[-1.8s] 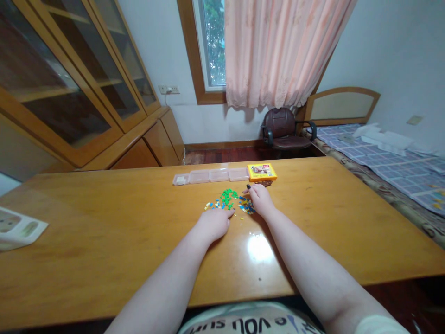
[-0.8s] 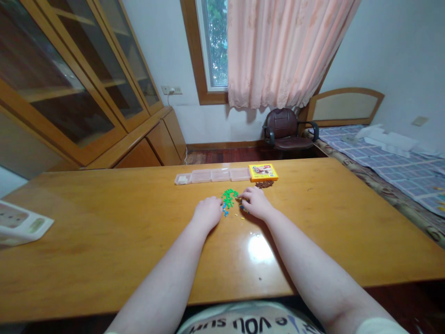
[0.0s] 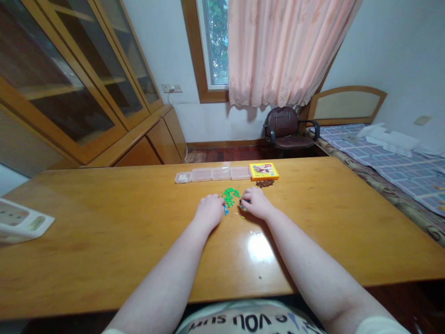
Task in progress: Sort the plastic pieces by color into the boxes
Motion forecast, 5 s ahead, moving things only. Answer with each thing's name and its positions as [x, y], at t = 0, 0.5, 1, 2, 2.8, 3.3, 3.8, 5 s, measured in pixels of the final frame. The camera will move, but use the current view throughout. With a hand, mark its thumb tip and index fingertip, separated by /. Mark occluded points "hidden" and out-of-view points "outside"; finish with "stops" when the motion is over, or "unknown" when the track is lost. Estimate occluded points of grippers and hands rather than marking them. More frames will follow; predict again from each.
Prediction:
pile of green plastic pieces: [230, 196] [230, 196] [230, 194] [231, 192] [229, 190] [232, 186] [236, 184] [239, 183]
left hand: [222, 205]/[224, 206] [223, 206]/[223, 208] [225, 208]/[232, 204] [221, 199]/[223, 193] [213, 187]/[217, 184] [210, 186]/[216, 183] [212, 187]/[217, 184] [214, 188]/[219, 185]
right hand: [241, 201]/[242, 206] [243, 195]/[245, 202] [242, 201]/[237, 199] [244, 194]/[244, 198] [224, 210]/[225, 195] [214, 204]/[218, 188] [222, 197]/[228, 184] [225, 201]/[229, 187]

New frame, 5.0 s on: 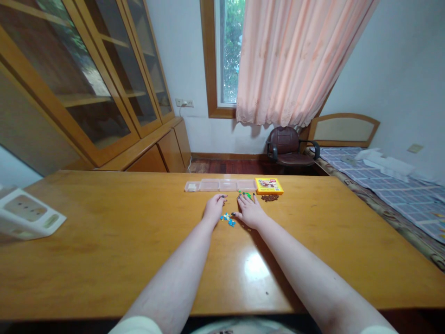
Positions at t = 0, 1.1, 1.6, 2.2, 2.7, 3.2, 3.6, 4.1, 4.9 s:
right hand: [233, 212]/[236, 198] [255, 196]/[253, 203] [250, 190]/[250, 199] [240, 202]/[238, 199] [235, 210]/[235, 198] [250, 199]/[247, 194] [258, 196]/[258, 203] stops

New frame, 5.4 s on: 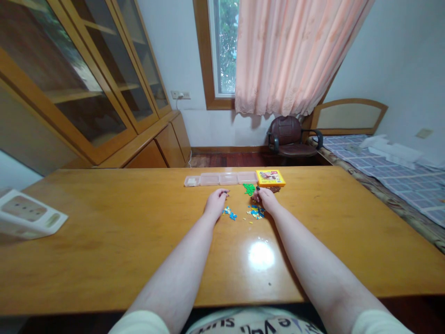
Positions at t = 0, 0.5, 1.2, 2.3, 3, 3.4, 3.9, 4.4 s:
pile of blue, white and yellow plastic pieces: [257, 212] [257, 212] [257, 212] [245, 208] [246, 211] [248, 210] [241, 210] [235, 207]
left hand: [225, 195]/[229, 192] [225, 195]/[229, 191] [230, 198]/[232, 193] [244, 214]/[244, 199] [254, 220]/[250, 202] [250, 212]/[250, 200] [242, 214]/[240, 198] [244, 202]/[245, 193]
right hand: [256, 189]/[257, 199] [273, 181]/[269, 192] [268, 183]/[263, 192] [247, 208]/[241, 200] [261, 185]/[258, 187] [253, 190]/[252, 195] [248, 188]/[249, 195] [254, 183]/[253, 190]

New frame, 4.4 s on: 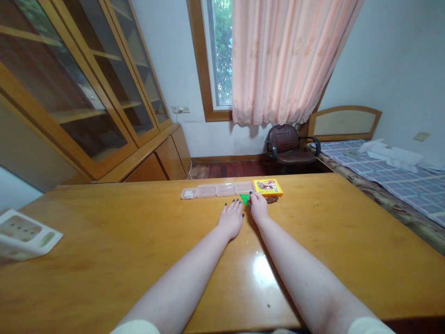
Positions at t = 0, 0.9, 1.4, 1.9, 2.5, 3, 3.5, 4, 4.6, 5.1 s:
pile of blue, white and yellow plastic pieces: [231, 220] [221, 215] stops
left hand: [241, 214]/[242, 204] [221, 213]/[218, 198] [236, 219]/[238, 208] [211, 204]/[216, 199] [216, 211]/[221, 205] [214, 210]/[219, 206] [216, 211]/[220, 204] [215, 210]/[219, 206] [217, 211]/[221, 211] [214, 210]/[218, 211]
right hand: [251, 194]/[250, 201] [237, 205]/[235, 205] [244, 198]/[237, 194] [235, 202]/[230, 199] [226, 210]/[224, 203] [225, 211]/[223, 206] [224, 213]/[223, 207] [228, 208]/[226, 204] [231, 207]/[226, 205] [229, 210]/[223, 209]

